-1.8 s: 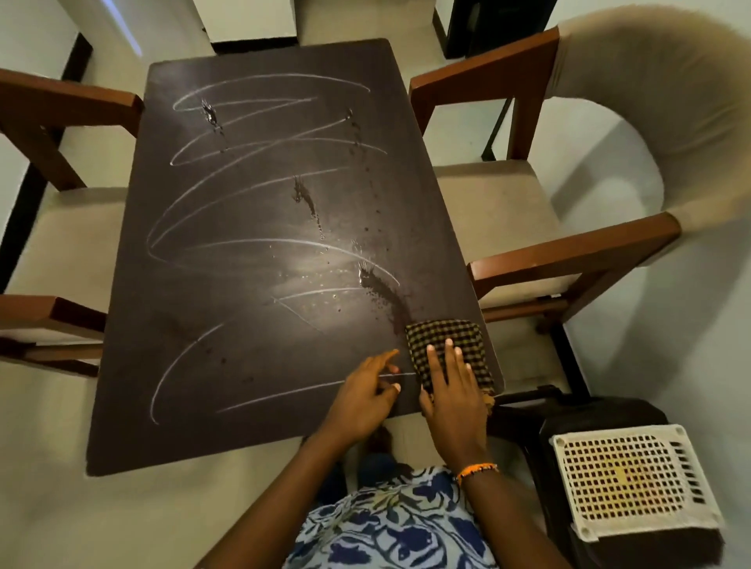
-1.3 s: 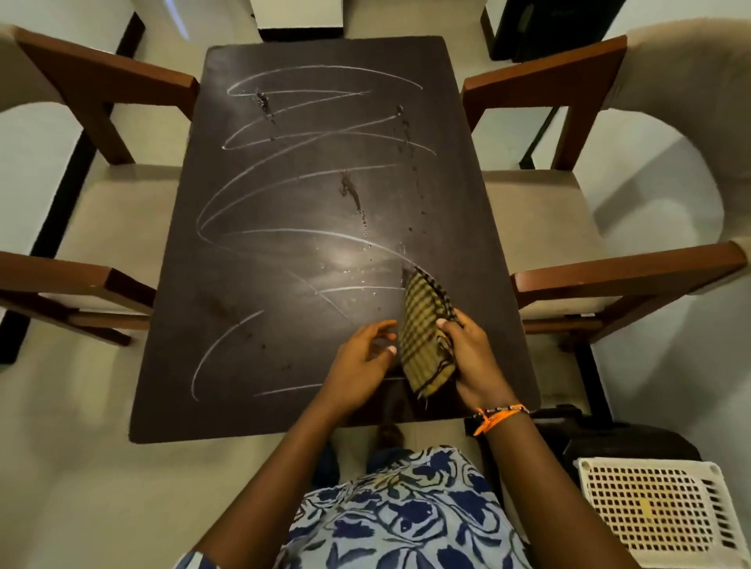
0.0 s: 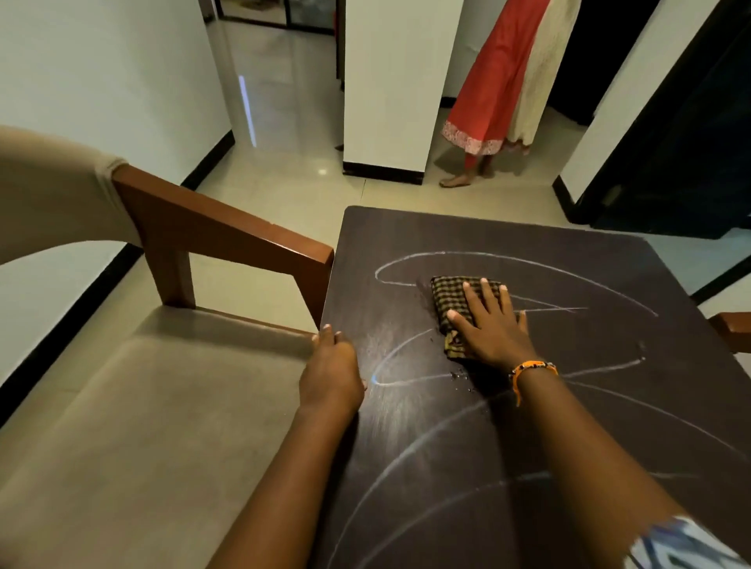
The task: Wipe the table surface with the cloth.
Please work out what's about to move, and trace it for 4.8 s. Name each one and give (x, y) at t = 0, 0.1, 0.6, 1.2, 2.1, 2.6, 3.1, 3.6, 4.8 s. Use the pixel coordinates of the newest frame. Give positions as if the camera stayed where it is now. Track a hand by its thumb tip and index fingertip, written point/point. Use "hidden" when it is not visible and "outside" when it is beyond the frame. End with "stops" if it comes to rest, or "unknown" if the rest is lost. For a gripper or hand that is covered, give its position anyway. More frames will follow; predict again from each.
dark checkered cloth: (468, 311) (463, 309) (398, 276) (365, 246) (368, 239) (467, 264) (357, 290) (440, 283) (545, 272)
left hand: (363, 378)/(339, 330) (364, 378)/(341, 331) (374, 355)/(346, 330) (362, 346)/(345, 312) (364, 344)/(346, 317) (371, 381)/(324, 306) (366, 378)/(327, 307) (368, 380)/(324, 307) (488, 348)/(461, 310)
right hand: (450, 309)/(464, 283) (445, 307)/(457, 277) (374, 284)/(375, 253) (337, 251)/(340, 224) (344, 244)/(344, 218) (443, 268)/(452, 242) (351, 316)/(334, 281) (416, 286)/(427, 256) (514, 272)/(518, 247)

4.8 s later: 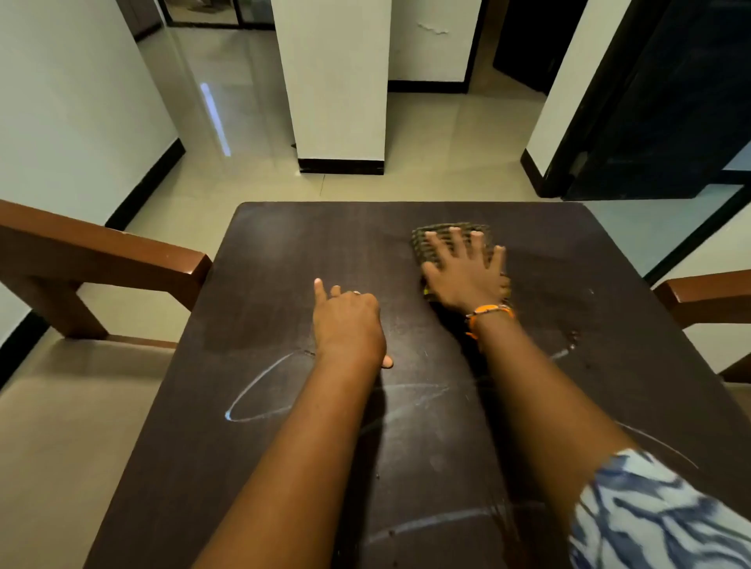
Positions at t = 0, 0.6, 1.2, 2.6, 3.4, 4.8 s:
dark checkered cloth: (455, 257) (534, 229) (409, 217) (480, 260) (463, 248) (635, 303)
left hand: (390, 356)/(361, 313) (389, 361)/(361, 311) (388, 359)/(363, 301) (488, 342)/(471, 307) (490, 345)/(473, 306) (513, 439)/(465, 334)
right hand: (427, 260)/(432, 230) (507, 229)/(515, 207) (386, 222)/(388, 196) (458, 273)/(450, 239) (446, 259)/(431, 230) (607, 311)/(613, 275)

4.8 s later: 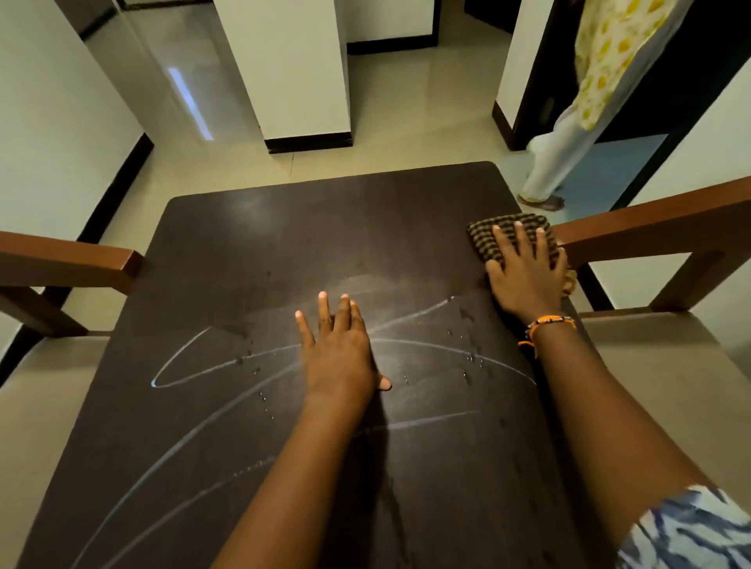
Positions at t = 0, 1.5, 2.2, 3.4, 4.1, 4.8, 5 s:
dark checkered cloth: (516, 249) (560, 343) (552, 370) (212, 384) (127, 380) (175, 333) (127, 347)
left hand: (389, 375)/(349, 293) (350, 495)/(314, 382) (345, 493)/(313, 385) (94, 539)/(55, 457) (97, 522)/(48, 443) (117, 478)/(92, 446) (116, 474)/(92, 443)
right hand: (491, 259)/(499, 224) (533, 361)/(544, 314) (520, 397)/(521, 338) (190, 434)/(194, 376) (91, 421)/(95, 368) (138, 368)/(143, 320) (110, 378)/(101, 335)

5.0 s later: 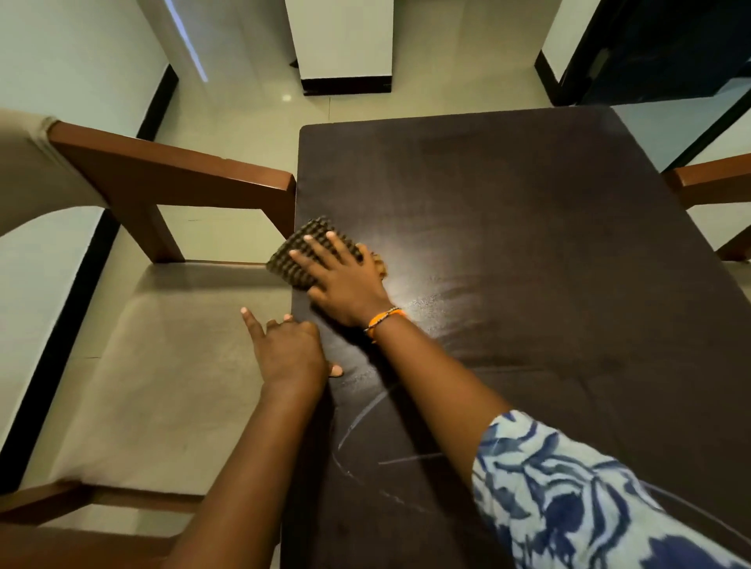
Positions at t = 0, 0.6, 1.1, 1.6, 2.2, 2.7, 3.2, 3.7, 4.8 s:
dark checkered cloth: (320, 258) (342, 204) (309, 342) (512, 284) (434, 337) (335, 281) (514, 257) (299, 345) (567, 339)
left hand: (339, 357)/(305, 334) (341, 358)/(296, 314) (339, 447)/(284, 368) (335, 458)/(279, 370) (333, 458)/(277, 372) (332, 456)/(277, 372) (333, 456)/(275, 372) (330, 454)/(280, 381) (478, 466)/(436, 364)
right hand: (311, 283)/(296, 247) (319, 222)/(317, 191) (296, 386)/(277, 340) (487, 301)/(496, 261) (418, 374)/(410, 318) (306, 303)/(311, 260) (486, 269)/(500, 233) (287, 382)/(267, 339) (552, 371)/(547, 321)

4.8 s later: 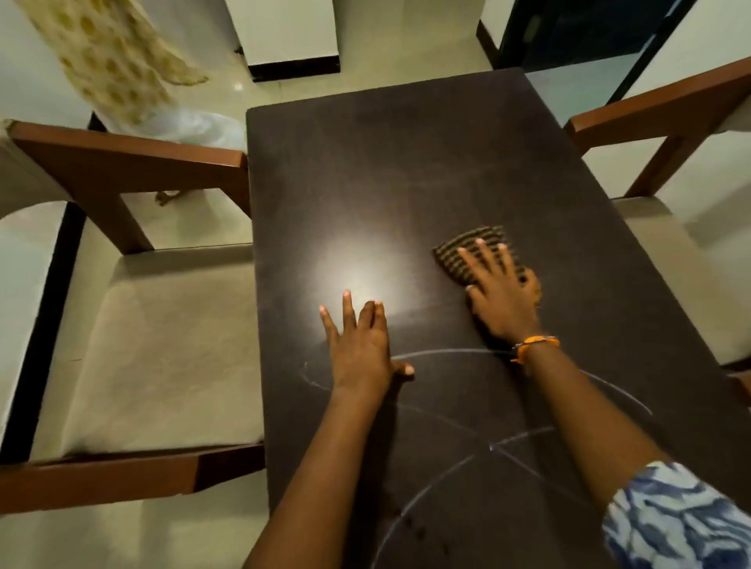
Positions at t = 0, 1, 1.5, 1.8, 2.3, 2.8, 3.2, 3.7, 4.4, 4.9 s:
dark checkered cloth: (481, 260) (632, 252) (510, 238) (602, 213) (513, 179) (524, 223) (621, 238) (518, 316) (480, 345) (528, 315)
left hand: (414, 359)/(377, 289) (522, 351)/(487, 276) (518, 351)/(489, 275) (519, 349)/(488, 275) (517, 348)/(490, 273) (517, 346)/(491, 274) (537, 376)/(496, 297) (521, 386)/(473, 314) (443, 395)/(419, 340) (293, 440)/(265, 400)
right hand: (472, 287)/(465, 249) (611, 271)/(615, 234) (507, 262)/(487, 229) (577, 223)/(583, 192) (500, 201)/(490, 170) (508, 248)/(502, 211) (602, 258)/(600, 224) (517, 355)/(492, 317) (462, 385)/(452, 341) (497, 334)/(512, 291)

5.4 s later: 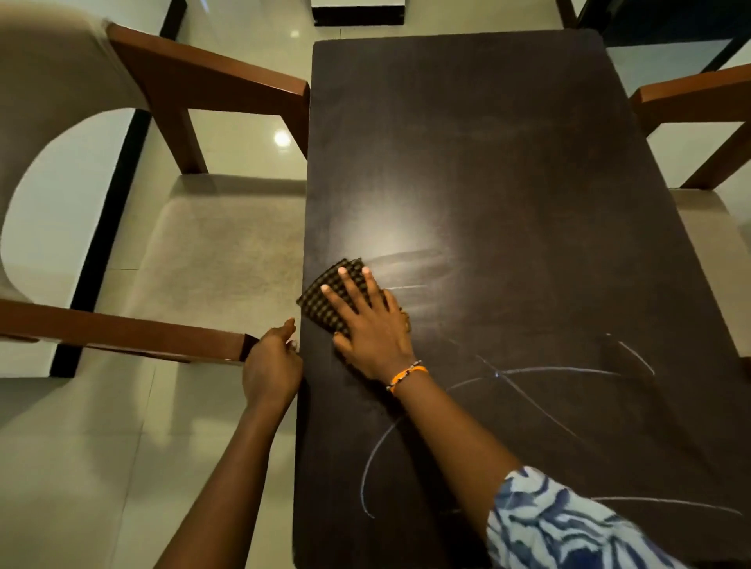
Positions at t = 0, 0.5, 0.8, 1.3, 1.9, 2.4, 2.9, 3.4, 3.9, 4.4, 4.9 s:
dark checkered cloth: (347, 300) (390, 301) (333, 295) (323, 262) (354, 253) (415, 273) (464, 281) (319, 329) (492, 339) (321, 383) (451, 380)
left hand: (287, 341)/(289, 315) (301, 337)/(303, 322) (301, 339)/(301, 327) (302, 338)/(303, 332) (297, 345)/(299, 339) (297, 346)/(298, 338) (299, 353)/(300, 345) (288, 371)/(296, 357) (294, 409)/(294, 377) (284, 437)/(289, 403) (285, 454)/(294, 415)
right hand: (337, 335)/(328, 289) (363, 325)/(378, 277) (322, 327)/(317, 283) (312, 292)/(305, 252) (342, 278)/(340, 240) (383, 291)/(396, 253) (446, 289)/(452, 260) (295, 352)/(301, 315) (468, 352)/(477, 318) (303, 421)/(296, 377) (417, 388)/(437, 348)

